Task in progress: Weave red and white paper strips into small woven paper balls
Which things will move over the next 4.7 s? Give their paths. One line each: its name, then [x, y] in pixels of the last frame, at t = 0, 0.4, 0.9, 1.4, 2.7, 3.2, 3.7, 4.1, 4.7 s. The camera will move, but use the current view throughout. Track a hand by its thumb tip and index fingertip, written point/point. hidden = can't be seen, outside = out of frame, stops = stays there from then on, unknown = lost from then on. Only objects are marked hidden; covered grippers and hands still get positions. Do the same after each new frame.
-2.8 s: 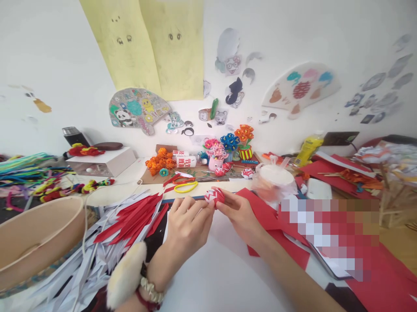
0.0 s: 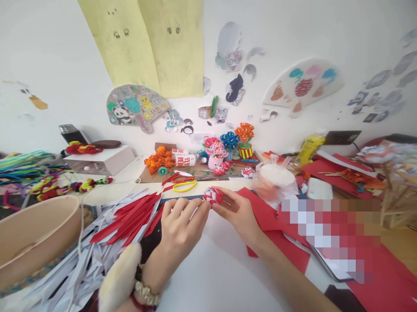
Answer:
right hand: [212, 205]/[212, 187] [214, 205]/[213, 188] [221, 202]/[213, 187] [219, 203]/[209, 191] [223, 196]/[212, 185] [215, 205]/[213, 190] [216, 205]/[217, 188] [211, 206]/[220, 192] [217, 208]/[220, 190]

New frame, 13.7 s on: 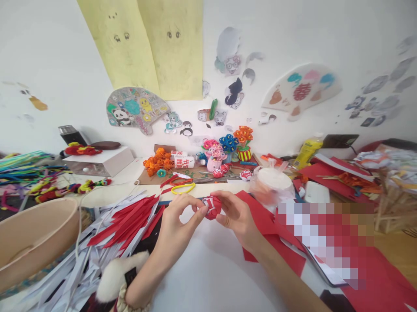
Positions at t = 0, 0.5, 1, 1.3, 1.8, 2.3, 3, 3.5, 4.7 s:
left hand: [207, 207]/[205, 213] [204, 205]/[202, 210] [207, 209]/[205, 215] [203, 207]/[203, 214] [201, 204]/[201, 204] [202, 214]/[213, 209] [205, 210]/[207, 212] stops
right hand: [216, 217]/[214, 196] [217, 218]/[214, 196] [216, 219]/[213, 196] [213, 220]/[212, 194] [215, 211]/[212, 191] [214, 209]/[210, 191] [210, 210]/[210, 195] [210, 214]/[209, 190] [211, 214]/[212, 185]

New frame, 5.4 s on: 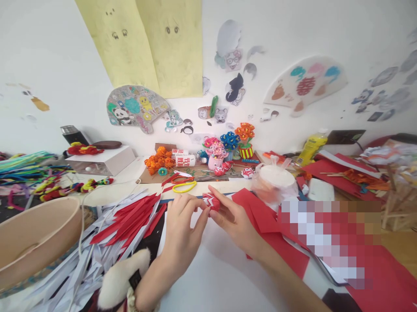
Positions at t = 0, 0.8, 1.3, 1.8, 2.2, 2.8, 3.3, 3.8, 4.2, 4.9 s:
left hand: [205, 208]/[207, 213] [206, 206]/[207, 206] [205, 207]/[207, 209] [205, 210]/[207, 213] [209, 205]/[207, 212] [212, 209]/[208, 212] [206, 206]/[204, 213] [199, 200]/[197, 206] [207, 209]/[208, 209] [207, 216]/[214, 213]
right hand: [210, 211]/[210, 186] [213, 207]/[210, 185] [211, 207]/[210, 187] [211, 208]/[211, 186] [214, 207]/[212, 186] [213, 209]/[211, 186] [215, 207]/[209, 185] [219, 201]/[212, 187] [213, 210]/[212, 191] [214, 207]/[216, 191]

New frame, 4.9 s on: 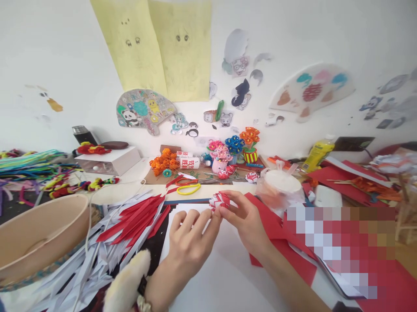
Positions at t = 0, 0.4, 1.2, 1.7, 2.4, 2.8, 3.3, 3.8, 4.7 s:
left hand: [213, 218]/[220, 215] [212, 210]/[215, 209] [212, 211]/[215, 213] [217, 209]/[215, 212] [217, 209]/[214, 216] [214, 209]/[213, 215] [217, 208]/[216, 214] [212, 206]/[211, 212] [209, 212]/[210, 217]
right hand: [220, 209]/[222, 194] [221, 208]/[222, 196] [218, 211]/[221, 196] [218, 214]/[221, 197] [218, 214]/[221, 197] [217, 216]/[219, 198] [218, 214]/[219, 198] [219, 214]/[219, 196] [217, 217]/[219, 201]

